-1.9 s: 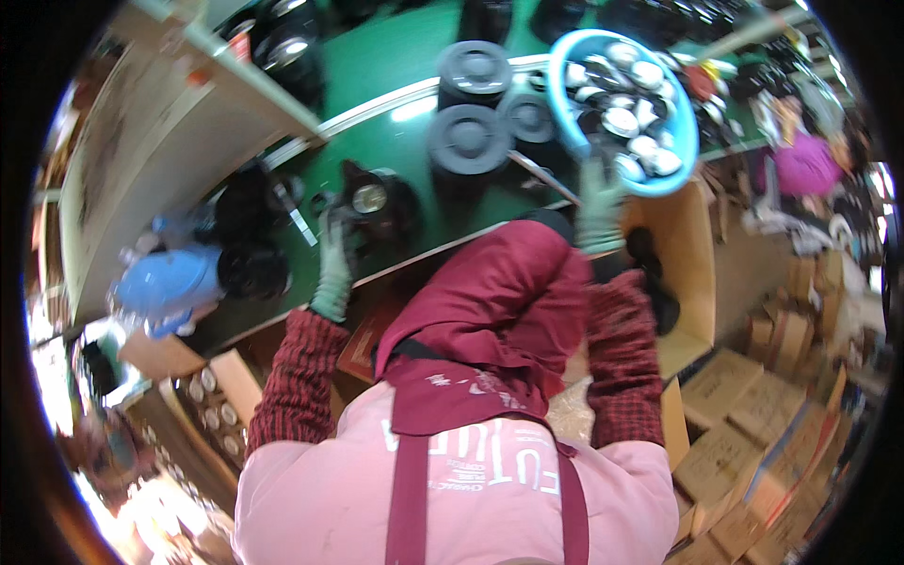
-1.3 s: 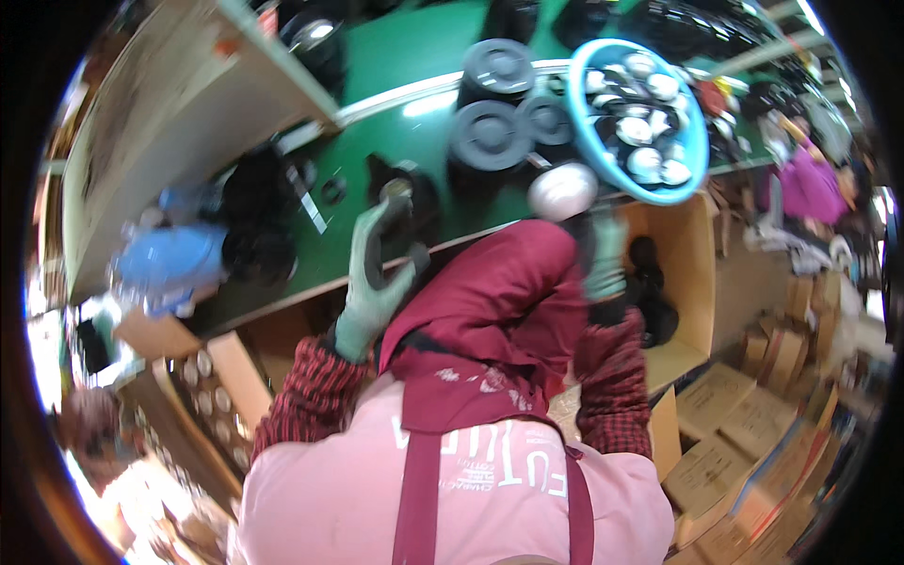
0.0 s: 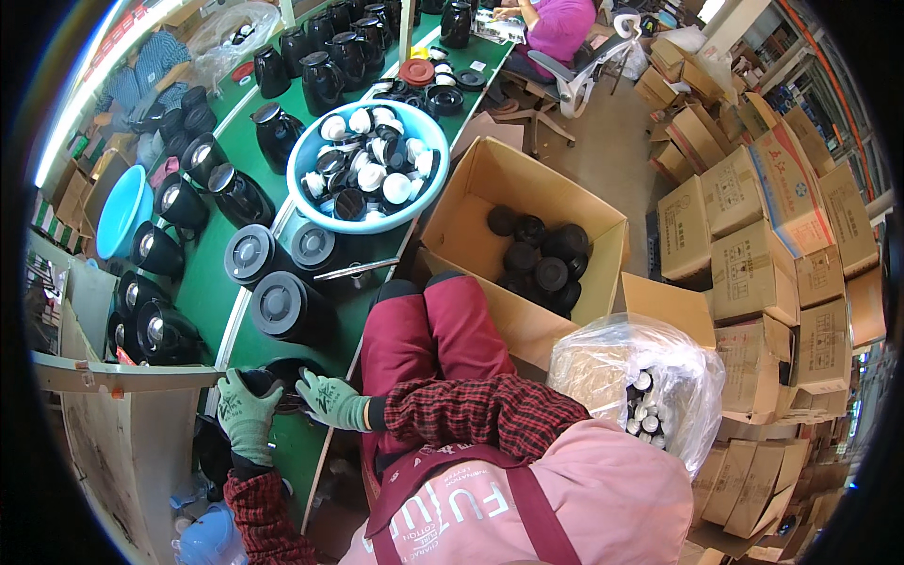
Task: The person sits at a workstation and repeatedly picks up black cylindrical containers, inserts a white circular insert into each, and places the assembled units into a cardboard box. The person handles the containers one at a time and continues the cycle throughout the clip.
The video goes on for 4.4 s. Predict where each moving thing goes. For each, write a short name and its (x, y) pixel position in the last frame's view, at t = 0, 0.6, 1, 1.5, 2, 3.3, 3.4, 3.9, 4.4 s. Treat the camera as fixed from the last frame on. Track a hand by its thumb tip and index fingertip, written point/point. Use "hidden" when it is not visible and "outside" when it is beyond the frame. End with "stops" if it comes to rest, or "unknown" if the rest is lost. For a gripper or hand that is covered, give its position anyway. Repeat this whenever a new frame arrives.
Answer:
black and white jug lid: (257, 384) (260, 393) (246, 405) (253, 399) (261, 395) (257, 394) (257, 396) (263, 402) (262, 405)
left hand: (279, 391)/(237, 374) (285, 408)/(251, 364) (268, 393)/(256, 351) (274, 403)/(253, 340) (272, 413)/(268, 356) (242, 365)/(236, 334) (287, 384)/(290, 356) (276, 424)/(276, 375) (294, 424)/(275, 379)
right hand: (310, 413)/(301, 382) (312, 409)/(308, 388) (317, 408)/(306, 378) (313, 401)/(309, 381) (310, 398)/(307, 378) (309, 400)/(306, 380) (310, 400)/(306, 380) (317, 402)/(308, 383) (320, 396)/(307, 379)

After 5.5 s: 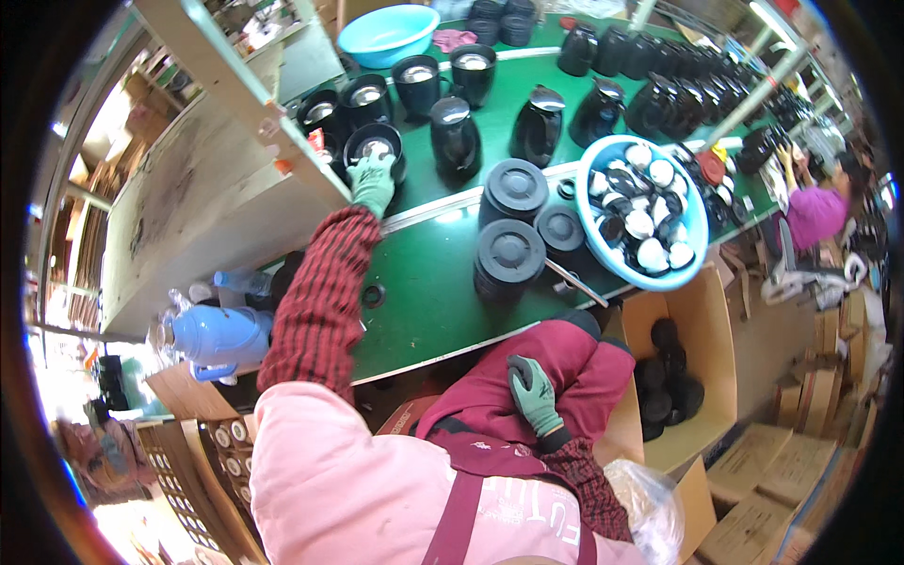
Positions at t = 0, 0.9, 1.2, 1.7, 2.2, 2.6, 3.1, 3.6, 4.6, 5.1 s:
black thermos jug: (374, 153) (507, 382) (499, 405) (468, 385) (428, 362) (479, 377) (495, 385) (498, 403) (516, 410) (543, 402)
round black base cap: (510, 251) (510, 251) (510, 251) (510, 251) (511, 241) (550, 375) (565, 387) (557, 416) (583, 424) (607, 419)
left hand: (386, 175)/(392, 161) (431, 390)/(458, 346) (449, 409)/(462, 369) (442, 379)/(456, 361) (429, 374)/(431, 361) (463, 389)/(479, 369) (445, 378)/(458, 348) (463, 390)/(495, 356) (481, 397)/(505, 351) (477, 378)/(496, 345)
right hand: (511, 374)/(512, 360) (551, 390)/(554, 374) (571, 401)/(558, 388) (528, 384)/(524, 366) (479, 266)/(506, 211) (527, 416)/(560, 335) (576, 390)/(569, 344) (566, 378)/(522, 375) (603, 395)/(570, 370) (636, 417)/(610, 375)

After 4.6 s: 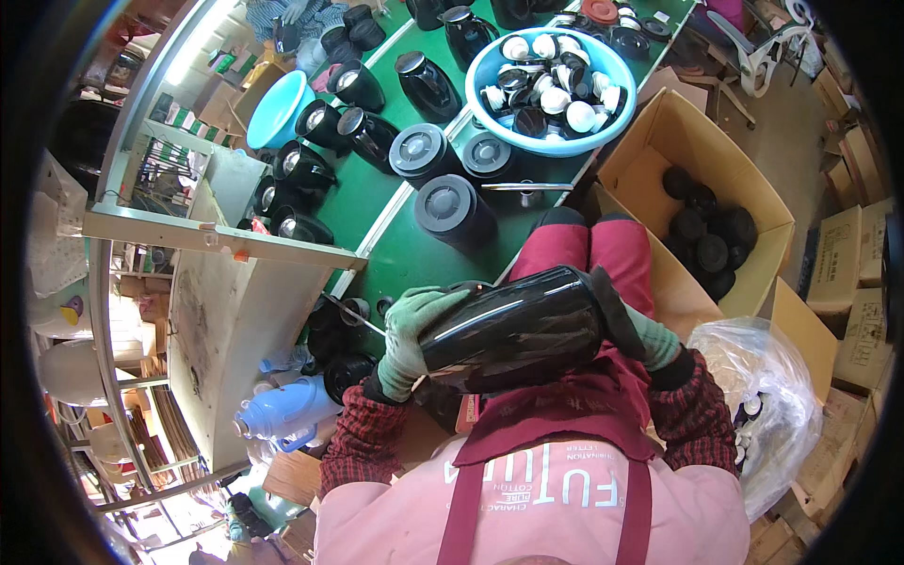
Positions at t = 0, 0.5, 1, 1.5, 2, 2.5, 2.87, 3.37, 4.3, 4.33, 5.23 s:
black thermos jug: (508, 332) (521, 310) (523, 308) (526, 312) (575, 311) (569, 333) (607, 287) (590, 295) (582, 306) (583, 307) (571, 312)
round black base cap: (602, 311) (608, 291) (605, 291) (606, 294) (621, 275) (634, 260) (641, 250) (595, 280) (584, 283) (585, 285) (568, 290)
metal T-handle wrench: (527, 189) (527, 189) (527, 189) (527, 189) (527, 189) (527, 189) (527, 189) (530, 188) (591, 245) (591, 246) (573, 264)
left hand: (471, 337)/(466, 286) (450, 322)/(465, 286) (461, 316)/(462, 273) (481, 319)/(478, 276) (539, 350)/(532, 266) (578, 387)/(566, 340) (556, 352)/(555, 300) (578, 335)/(583, 274) (575, 260)/(566, 248) (576, 262)/(567, 249) (542, 233)/(521, 207)
right hand: (591, 270)/(554, 267) (627, 271)/(577, 247) (599, 271)/(578, 232) (601, 264)/(574, 229) (589, 327)/(593, 274) (607, 298)/(568, 291) (628, 254)/(616, 226) (546, 196)/(543, 176) (610, 211)/(588, 206) (612, 213)/(591, 207) (547, 236)/(533, 225)

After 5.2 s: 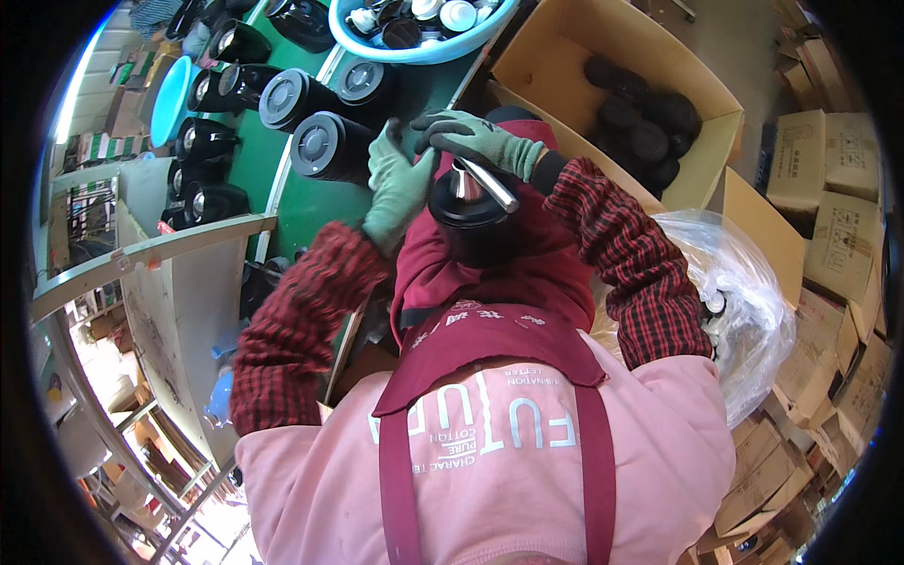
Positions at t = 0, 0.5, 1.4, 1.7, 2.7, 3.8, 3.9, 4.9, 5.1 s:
black thermos jug: (477, 223) (455, 228) (476, 235) (488, 228) (492, 214) (344, 248) (357, 245) (326, 220) (326, 220)
black and white jug lid: hidden hidden hidden hidden hidden hidden hidden (373, 189) (312, 278)
round black base cap: (472, 199) (432, 200) (467, 219) (485, 219) (490, 200) hidden hidden hidden hidden
metal T-handle wrench: (472, 171) (430, 194) (454, 182) (480, 186) (493, 137) (434, 98) (427, 98) (413, 97) (413, 97)
left hand: (430, 145)/(404, 123) (451, 180)/(431, 176) (430, 196)/(457, 167) (449, 203)/(481, 175) (470, 147)/(473, 102) (334, 265)/(333, 232) (375, 243)/(356, 220) (363, 266)/(316, 235) (398, 290)/(346, 232)
right hand: (434, 147)/(419, 138) (398, 173)/(392, 164) (459, 189)/(489, 171) (507, 209)/(524, 207) (505, 175)/(530, 184) (455, 105)/(462, 91) (448, 101)/(454, 86) (420, 161)/(408, 139) (386, 247)/(373, 231)

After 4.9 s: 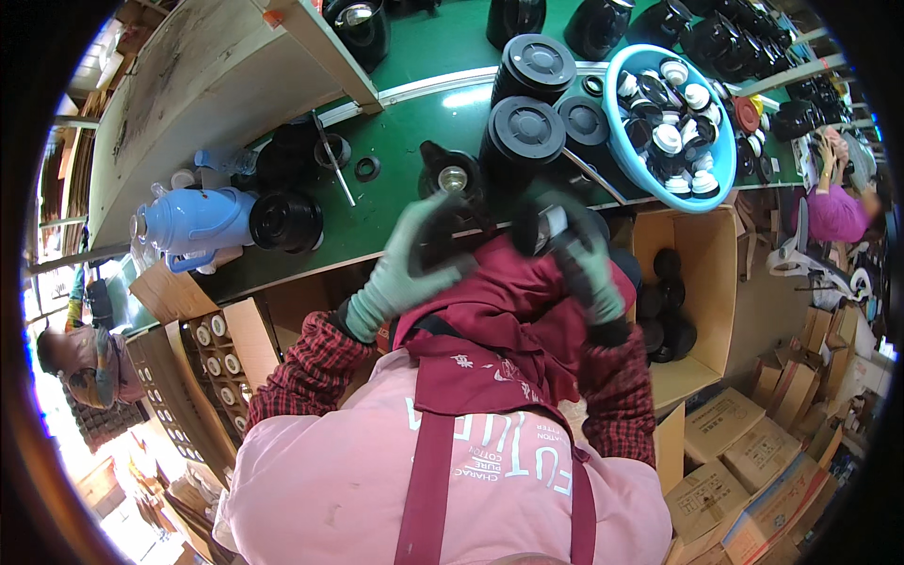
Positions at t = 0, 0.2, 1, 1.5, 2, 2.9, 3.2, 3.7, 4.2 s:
black thermos jug: (451, 184) (451, 184) (457, 184) (455, 186) (447, 178) (440, 152) (459, 26) (481, 12) (481, 12)
black and white jug lid: (540, 229) (479, 275) (455, 173) (452, 169) (448, 162) (425, 113) outside outside outside
left hand: (454, 262)/(446, 195) (468, 313)/(485, 231) (436, 195)/(466, 129) (435, 172)/(466, 128) (417, 194)/(439, 147) (389, 141)/(447, 97) (425, 9)/outside (489, 178)/(518, 166) (592, 246)/(601, 210)
right hand: (565, 233)/(563, 200) (497, 276)/(483, 240) (459, 219)/(477, 199) (451, 221)/(470, 198) (440, 212)/(458, 191) (472, 214)/(496, 178) (523, 280)/(537, 258) (611, 273)/(626, 255) (597, 261)/(614, 242)

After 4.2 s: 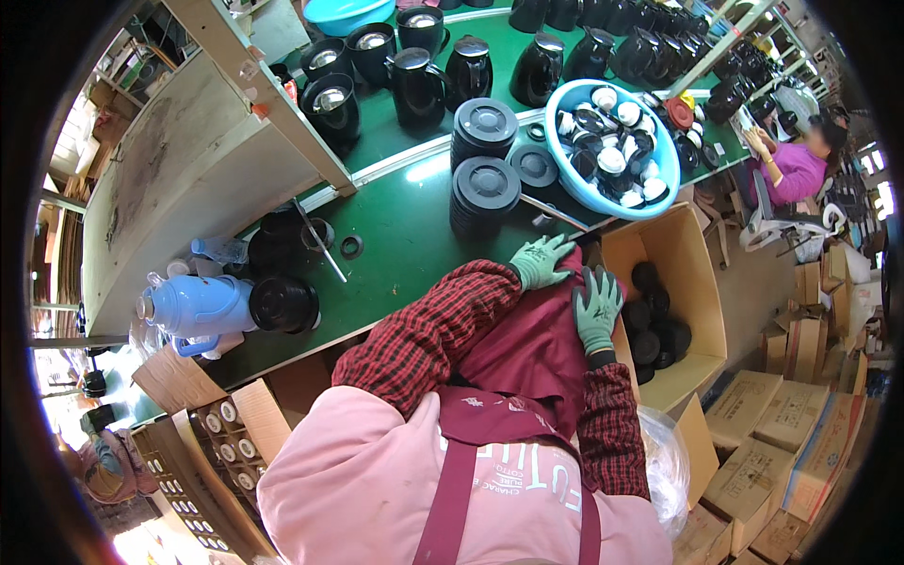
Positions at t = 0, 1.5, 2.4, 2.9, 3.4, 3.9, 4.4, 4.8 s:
black thermos jug: (332, 110) (437, 277) (476, 333) (476, 339) (401, 297) (442, 306) (448, 313) (455, 309)
round black base cap: (486, 185) (486, 185) (486, 185) (486, 185) (483, 181) (534, 279) (560, 307) (566, 312)
left hand: (567, 277)/(568, 243) (403, 262)/(405, 212) (467, 335)/(475, 288) (449, 316)/(464, 297) (389, 309)/(401, 289) (446, 314)/(459, 293) (468, 319)/(482, 296) (444, 320)/(458, 297)
right hand: (576, 290)/(587, 269) (495, 320)/(512, 281) (552, 360)/(567, 304) (552, 358)/(555, 300) (449, 195)/(505, 150) (518, 323)/(535, 237) (550, 329)/(558, 265) (551, 344)/(573, 276)

